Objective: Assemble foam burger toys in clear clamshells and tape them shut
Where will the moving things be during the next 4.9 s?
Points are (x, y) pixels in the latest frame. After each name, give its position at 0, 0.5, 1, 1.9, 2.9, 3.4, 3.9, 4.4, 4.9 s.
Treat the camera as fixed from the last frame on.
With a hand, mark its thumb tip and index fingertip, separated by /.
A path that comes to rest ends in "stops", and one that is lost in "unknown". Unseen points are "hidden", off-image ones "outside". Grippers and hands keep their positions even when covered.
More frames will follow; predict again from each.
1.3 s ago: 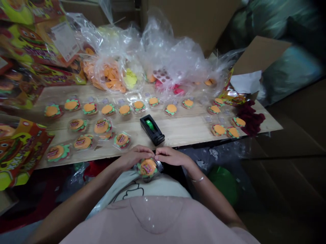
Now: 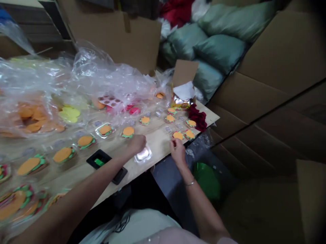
foam burger in clear clamshell: (178, 136) (177, 135) (163, 148) (125, 218) (124, 225) (116, 213) (119, 235) (122, 226) (106, 234)
right hand: (170, 142)/(169, 142) (180, 135)/(177, 133) (168, 144)/(165, 145) (137, 223)/(129, 228) (127, 203)/(131, 207) (127, 211)/(131, 212) (122, 215)/(126, 218) (129, 207)/(132, 210) (117, 226)/(123, 225)

